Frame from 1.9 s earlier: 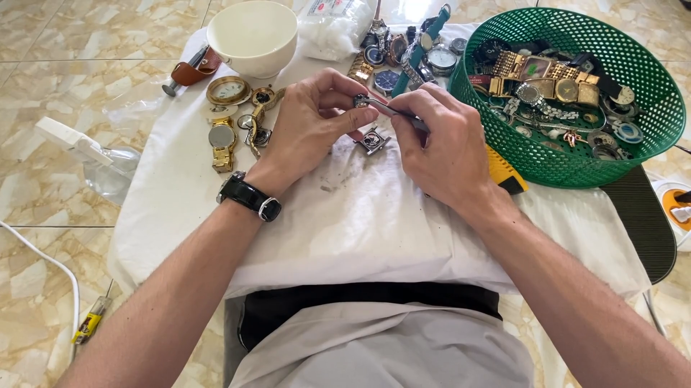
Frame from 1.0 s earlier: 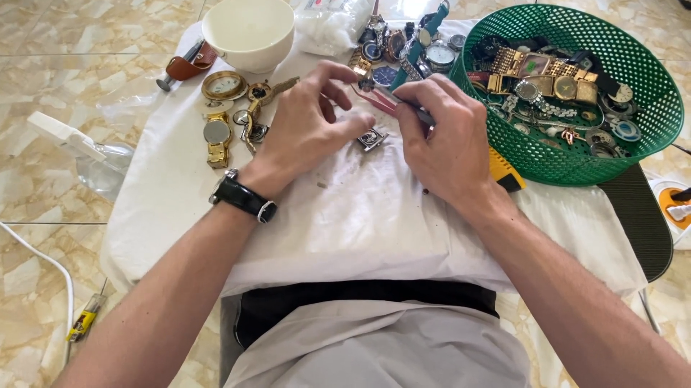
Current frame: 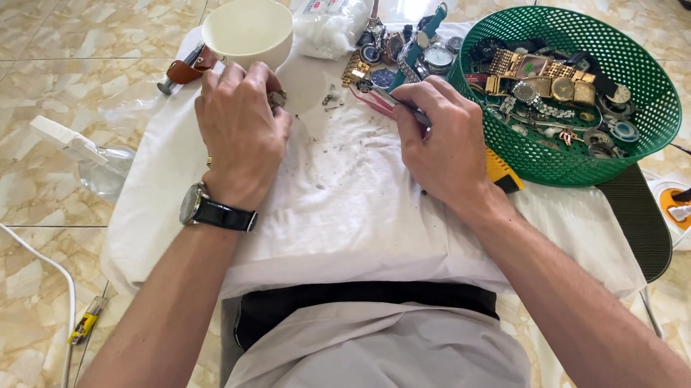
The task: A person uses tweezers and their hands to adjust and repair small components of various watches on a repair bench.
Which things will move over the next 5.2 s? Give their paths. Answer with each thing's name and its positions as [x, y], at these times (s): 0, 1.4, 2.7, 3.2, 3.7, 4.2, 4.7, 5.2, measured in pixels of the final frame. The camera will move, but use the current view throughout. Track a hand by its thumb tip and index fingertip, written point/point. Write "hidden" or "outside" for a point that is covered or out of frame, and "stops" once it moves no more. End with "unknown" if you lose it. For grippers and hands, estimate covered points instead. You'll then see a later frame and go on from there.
silver metal tweezers: [393, 99] [371, 112] [366, 121] stops
small dark watch movement: [364, 85] [348, 106] [353, 122] stops
square silver watch case: [276, 99] [268, 106] [268, 106] [268, 106] [268, 106] [255, 112] [272, 116] [269, 120]
gold watch with metal band: hidden [238, 92] [586, 83] [535, 124] stops
round gold clock case: hidden [220, 83] [212, 107] [212, 107] [228, 111] [243, 115] [257, 119] [260, 118]
small round bronze watch case: [256, 92] [256, 92] [256, 92] [256, 92] [256, 92] [267, 96] [265, 109] [263, 111]
round metal disc with center hole: hidden hidden [598, 48] [601, 120] stops
left hand: [281, 114]/[267, 87] [263, 109]/[218, 84] [562, 55]/[568, 63] [317, 70]/[305, 69] [298, 120]/[244, 77] [269, 111]/[253, 96] [297, 116]/[279, 102] [289, 121]/[270, 111]
right hand: [401, 107]/[394, 98] [382, 118]/[376, 106] [374, 118]/[365, 115] [382, 122]/[372, 115] stops

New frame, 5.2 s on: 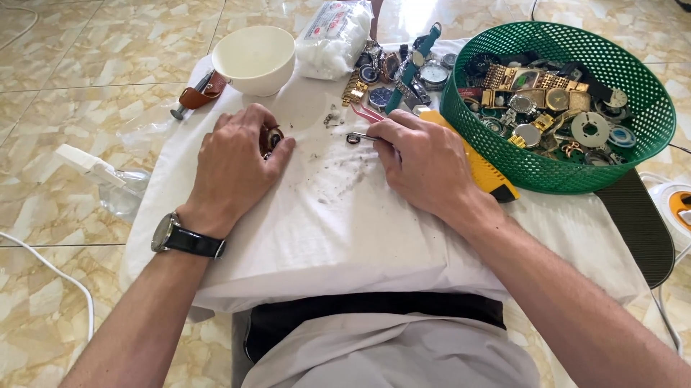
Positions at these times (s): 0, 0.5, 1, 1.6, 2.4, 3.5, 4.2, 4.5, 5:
square silver watch case: [273, 139] [391, 129] [526, 118] stops
round gold clock case: [265, 138] [221, 111] [422, 34] [532, 128] stops
white round watch dial: [254, 122] [254, 122] [254, 122] [268, 148] [279, 169] [584, 156] stops
rectangular dark-faced watch case: [257, 168] [257, 168] [257, 168] [257, 168] [257, 168] [257, 168] [255, 167] [260, 165] [240, 152]
small round bronze watch case: [267, 131] [210, 121] hidden hidden hidden hidden hidden hidden hidden
left hand: [292, 139]/[274, 130] [234, 104]/[223, 98] [457, 38]/[454, 31] [259, 130]/[230, 103] [290, 165]/[281, 147] [445, 70]/[448, 81] [267, 169]/[247, 146] [262, 166]/[263, 156] [260, 165]/[251, 150]
right hand: [374, 139]/[369, 135] [376, 138]/[371, 132] [380, 146]/[384, 141] [373, 144]/[372, 136] [376, 143]/[368, 130] [395, 160]/[389, 144] [376, 145]/[368, 130] stops

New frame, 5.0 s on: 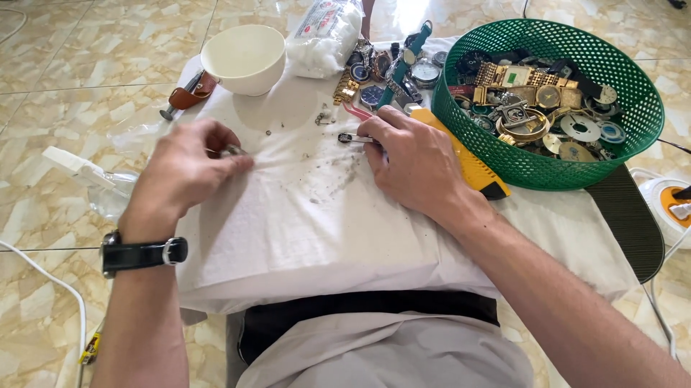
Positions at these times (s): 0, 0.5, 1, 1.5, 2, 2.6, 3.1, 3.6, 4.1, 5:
silver metal tweezers: [364, 139] [361, 135] [359, 131] [360, 129] [343, 122] [360, 128] [374, 134] [337, 164] [335, 137] [330, 135]
small dark watch movement: [344, 138] [345, 138] [346, 137] [344, 137] [341, 130] [318, 107] [295, 108] [299, 109] [281, 97] [286, 100]
pink curved tweezers: [358, 111] [358, 111] [358, 111] [358, 111] [358, 111] [358, 111] [358, 111] [358, 111] [358, 111] [358, 81]
rectangular dark-faced watch case: [231, 152] [483, 68] hidden hidden hidden hidden hidden hidden hidden hidden
left hand: [252, 165]/[242, 150] [501, 86]/[502, 66] [302, 86]/[304, 75] [345, 141]/[344, 120] [345, 137]/[340, 124] [322, 111]/[314, 107] [294, 109]/[288, 90] [300, 115]/[310, 104] [283, 104]/[289, 90] [287, 106]/[293, 93]
right hand: [367, 145]/[362, 133] [381, 155]/[385, 150] [368, 134]/[362, 126] [371, 136]/[368, 127] [367, 128]/[354, 114] [357, 124]/[359, 106] [376, 132]/[386, 123] [345, 172]/[345, 155] [358, 134]/[361, 128] [375, 94]/[377, 97]

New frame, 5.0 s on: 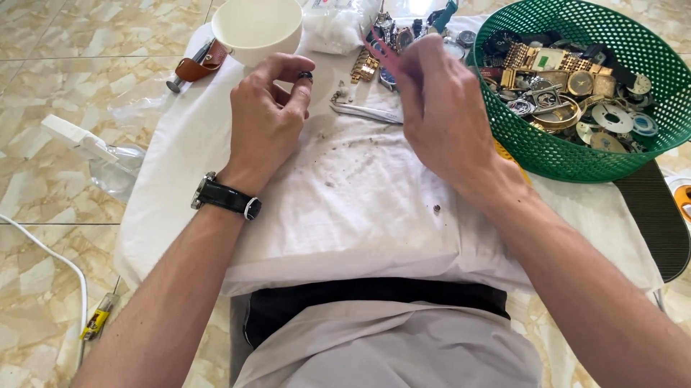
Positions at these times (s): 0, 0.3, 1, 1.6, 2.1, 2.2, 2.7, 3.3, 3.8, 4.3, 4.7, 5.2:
small dark watch movement: [306, 75] [286, 67] [300, 74] [298, 74] [301, 87] [302, 89] [279, 76] hidden hidden hidden hidden hidden
pink curved tweezers: [387, 57] [391, 88] [371, 94] [370, 88] [384, 129] [378, 125] [382, 134] [387, 145] [379, 154] [371, 162] [373, 118] [405, 124]
tiny cotton wad: hidden hidden [343, 97] [344, 97] [357, 128] [356, 122] hidden hidden hidden [347, 161] [344, 123] [347, 123]
left hand: [307, 82]/[314, 68] [285, 73]/[292, 60] [301, 80]/[310, 68] [300, 83]/[314, 70] [331, 110]/[343, 95] [310, 94]/[324, 75] [283, 81]/[293, 59] [339, 112]/[292, 56] [357, 123]/[292, 48] [356, 120]/[291, 57] [324, 100]/[289, 55] [329, 107]/[292, 68]
right hand: [403, 72]/[405, 76] [387, 97]/[388, 94] [391, 91]/[390, 93] [389, 85]/[386, 85] [406, 135]/[408, 130] [399, 137]/[402, 129] [360, 151]/[366, 157] [390, 149]/[393, 148] [400, 164]/[402, 163] [386, 168]/[387, 159] [388, 126]/[391, 111] [286, 279]/[260, 272]

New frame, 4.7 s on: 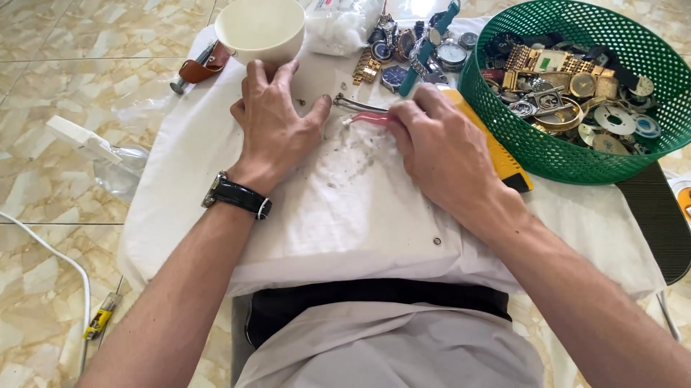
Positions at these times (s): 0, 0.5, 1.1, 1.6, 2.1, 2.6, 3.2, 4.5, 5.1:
pink curved tweezers: [375, 119] [407, 125] [407, 125] [407, 125] [407, 125] [407, 125] [379, 115] [408, 120] [408, 120]
left hand: [325, 102]/[291, 57] [330, 108]/[294, 69] [331, 111]/[297, 71] [333, 111]/[298, 72] [333, 107]/[284, 64] [316, 108]/[286, 66] [304, 104]/[294, 72] [309, 102]/[314, 97] [309, 103]/[316, 98]
right hand: [389, 127]/[393, 112] [288, 279]/[262, 272] [312, 184]/[284, 156] [254, 307]/[228, 300] [346, 189]/[334, 183] [359, 159]/[346, 153] [386, 121]/[386, 112] [433, 309]/[403, 302] [422, 308]/[405, 306]

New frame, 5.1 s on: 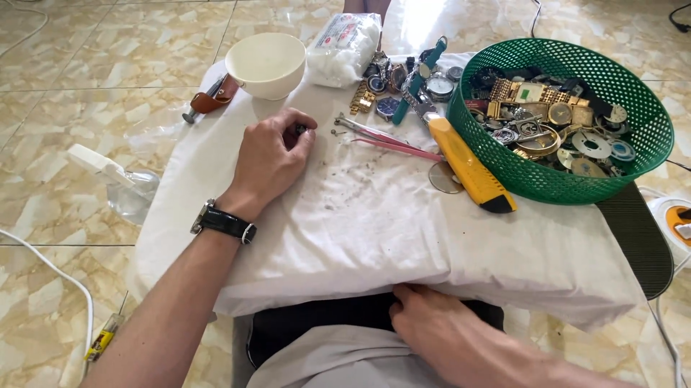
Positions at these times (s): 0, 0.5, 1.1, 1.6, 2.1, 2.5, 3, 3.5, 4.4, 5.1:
silver metal tweezers: [371, 133] [371, 133] [371, 133] [371, 133] [371, 133] [371, 133] [371, 133] [371, 133] [371, 133] [389, 119]
small dark watch movement: [300, 128] [300, 129] [248, 102] [232, 99] [284, 113] [301, 108] [307, 100] [291, 107] [318, 110] [330, 107]
pink curved tweezers: [402, 148] [402, 148] [402, 148] [402, 148] hidden hidden hidden hidden [385, 114] [404, 120]
left hand: [311, 132]/[317, 128] [310, 133]/[316, 129] [260, 100]/[262, 95] [237, 97]/[242, 91] [295, 116]/[299, 108] [307, 114]/[314, 97] [316, 108]/[319, 88] [302, 112]/[305, 101] [337, 112]/[326, 101] [345, 109]/[345, 105]
right hand: [420, 326]/[404, 324] [409, 344]/[374, 345] [312, 157]/[292, 152] [281, 159]/[258, 147] [337, 130]/[342, 129] [340, 129]/[337, 111] [334, 108]/[328, 106] [320, 127]/[316, 118] [395, 124]/[398, 129] [411, 137]/[417, 130]

